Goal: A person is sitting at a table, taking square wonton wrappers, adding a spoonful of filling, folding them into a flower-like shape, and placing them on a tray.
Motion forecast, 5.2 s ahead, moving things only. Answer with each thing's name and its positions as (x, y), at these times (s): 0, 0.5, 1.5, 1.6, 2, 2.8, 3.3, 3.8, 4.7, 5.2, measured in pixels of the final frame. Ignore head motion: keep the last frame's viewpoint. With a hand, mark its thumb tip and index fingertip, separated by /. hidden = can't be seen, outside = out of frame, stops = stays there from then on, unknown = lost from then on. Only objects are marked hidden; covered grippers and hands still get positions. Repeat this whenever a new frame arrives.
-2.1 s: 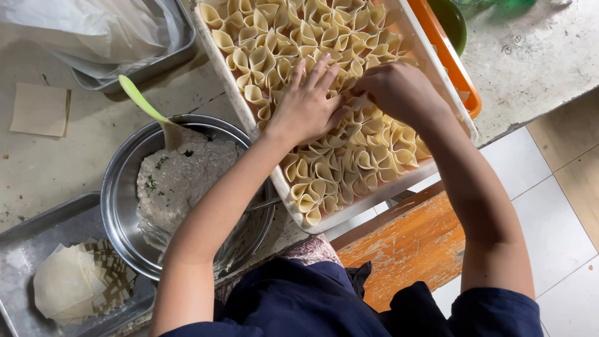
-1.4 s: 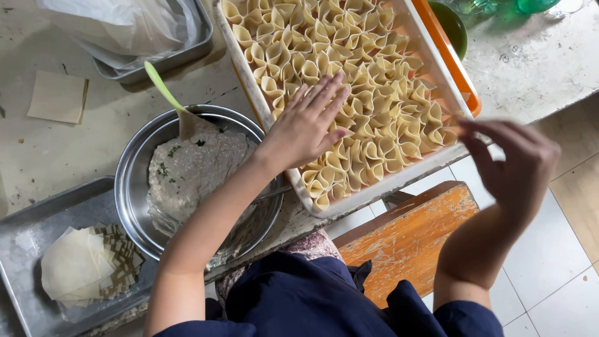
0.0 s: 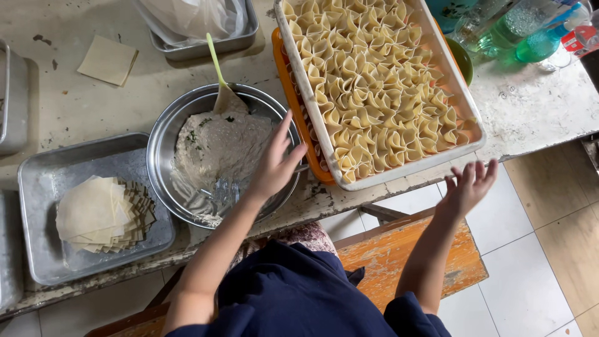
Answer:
metal filling spoon: (298, 168) (298, 168) (298, 168) (298, 168) (298, 168) (298, 168) (298, 168) (266, 169) (231, 205) (228, 192)
square wonton wrapper: (87, 208) (87, 208) (87, 208) (87, 208) (90, 205) (21, 208) (242, 285) (198, 262) (141, 259) (179, 222)
left hand: (305, 144)/(290, 110) (113, 220)/(76, 209) (112, 226)/(114, 225) (121, 225)/(114, 220) (129, 220)/(112, 214) outside (208, 241)/(258, 238) (187, 282)/(195, 247) (115, 276)/(120, 250) (150, 230)/(164, 205)
right hand: (473, 163)/(493, 159) (350, 204)/(351, 200) (293, 215)/(288, 215) (292, 216)/(287, 216) (290, 219)/(286, 221) (280, 224)/(276, 222) (238, 271)/(236, 265) (277, 164)/(279, 163) (248, 204)/(242, 204) (251, 195)/(242, 192)

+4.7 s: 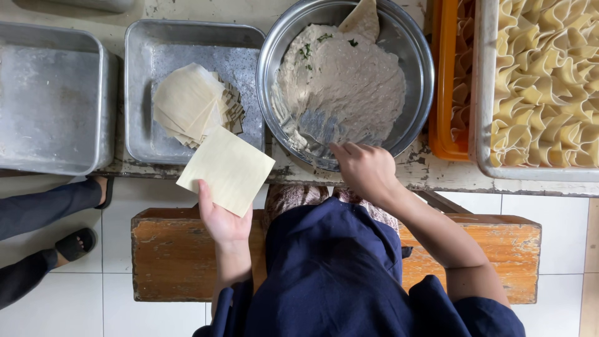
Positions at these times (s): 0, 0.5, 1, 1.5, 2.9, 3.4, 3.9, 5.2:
metal filling spoon: (323, 145) (336, 132) (366, 147) (382, 131) stops
square wonton wrapper: (226, 170) (274, 146) (320, 148) (325, 140) (379, 164) (391, 167) (391, 181) (398, 184)
left hand: (201, 178)/(205, 154) (245, 145)/(261, 123) (288, 134)/(309, 124) (292, 132)/(315, 114) (360, 168)/(362, 158) (371, 177)/(380, 173) (379, 197)/(376, 164) (372, 177)/(385, 161)
right hand: (341, 151)/(333, 148) (358, 143)/(349, 137) (398, 149)/(385, 146) (373, 173)/(375, 149) (398, 166)/(399, 170) (393, 173)/(383, 172) (385, 171)/(389, 168) (394, 181)/(375, 183)

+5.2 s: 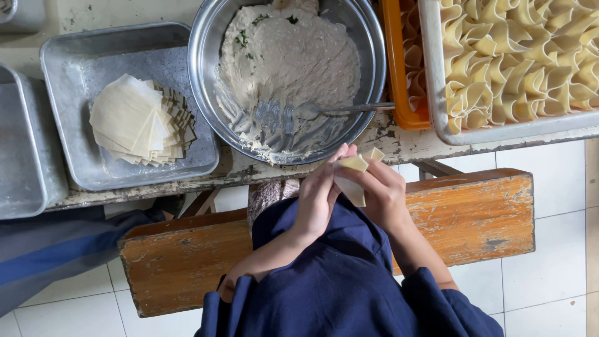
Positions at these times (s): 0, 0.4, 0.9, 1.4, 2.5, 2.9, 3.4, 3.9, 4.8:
square wonton wrapper: (355, 172) (361, 165) (366, 172) (403, 178) (543, 43) (528, 39) (504, 62) hidden hidden
square wonton wrapper: (123, 112) (123, 112) (123, 112) (123, 112) (123, 112) (123, 112) (123, 112) (114, 123) (77, 87)
left hand: (332, 166)/(345, 147) (352, 177)/(348, 148) (360, 164)/(363, 141) (374, 183)/(398, 155) (462, 67)/(467, 58) (463, 71)/(477, 56) (475, 70)/(494, 46) (161, 105)/(150, 95) (42, 98)/(53, 96)
right hand: (352, 168)/(332, 174) (367, 172)/(348, 164) (380, 179)/(372, 160) (408, 174)/(388, 193) (537, 51)/(532, 50) (544, 59)/(538, 59) (517, 67)/(517, 63) (482, 200)/(485, 196) (372, 193)/(373, 189)

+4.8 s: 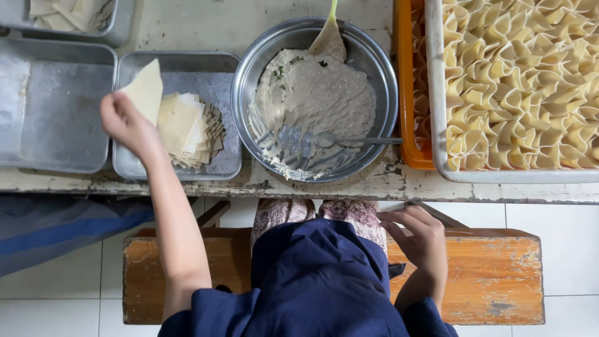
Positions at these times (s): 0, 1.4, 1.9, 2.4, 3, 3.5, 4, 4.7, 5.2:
metal filling spoon: (360, 140) (307, 137) (317, 155) (345, 180) (362, 147) stops
square wonton wrapper: (142, 94) (238, 203) (227, 178) (294, 174) (288, 171) (319, 202) (314, 188) (336, 197) (347, 189)
left hand: (117, 96)/(124, 96) (205, 205)/(222, 182) (197, 184)/(207, 162) (260, 163)/(281, 152) (249, 165)/(274, 146) (336, 236)/(338, 186) (304, 192)/(299, 180) (329, 201)/(333, 197) (335, 213)/(327, 183)
right hand: (381, 221)/(381, 217) (323, 150)/(321, 144) (348, 159)/(338, 154) (376, 179)/(364, 175) (336, 199)/(339, 177) (331, 189)/(334, 188) (333, 190)/(336, 191) (342, 198)/(346, 200) (350, 179)/(353, 173)

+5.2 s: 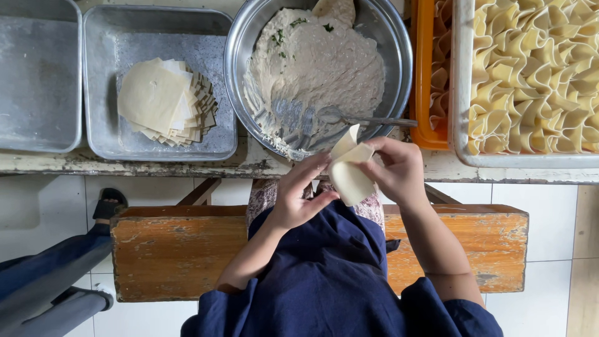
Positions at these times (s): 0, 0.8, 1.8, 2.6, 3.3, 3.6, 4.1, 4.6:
square wonton wrapper: (350, 167) (325, 169) (329, 175) (344, 166) (397, 179) (425, 184) (540, 211) (576, 239)
left hand: (337, 193)/(329, 161) (330, 172)/(320, 158) (319, 178)/(320, 153) (330, 171)/(327, 148) (378, 170)/(389, 152) (398, 180)/(415, 154) (452, 207)/(474, 167) (512, 136)/(516, 116)
right hand: (353, 156)/(357, 150) (334, 178)/(333, 161) (336, 179)/(329, 178) (353, 196)/(352, 164) (411, 188)/(396, 186) (438, 184)/(415, 185) (534, 217)/(512, 215) (544, 235)/(563, 234)

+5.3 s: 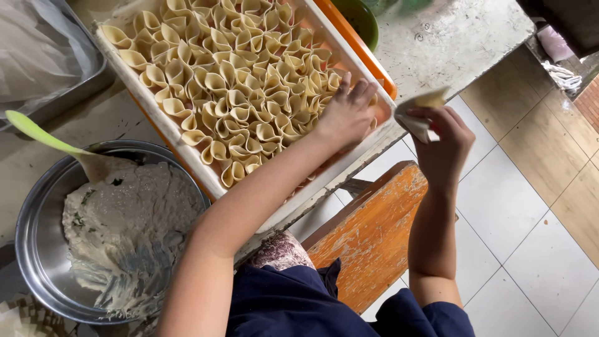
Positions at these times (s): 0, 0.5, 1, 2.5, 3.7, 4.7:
metal filling spoon: (199, 226) (199, 226) (199, 226) (199, 226) (208, 223) (172, 266)
square wonton wrapper: (418, 112) (368, 95) (368, 110) hidden hidden hidden
left hand: (367, 118)/(363, 111) (355, 118)/(349, 113) (346, 116)/(351, 102) (10, 325)/(1, 322) outside/(169, 323) outside
right hand: (405, 118)/(414, 111) (383, 112)/(371, 107) (382, 111)/(374, 105) (249, 282)/(241, 274) (209, 212)/(215, 210) (181, 260)/(178, 256)

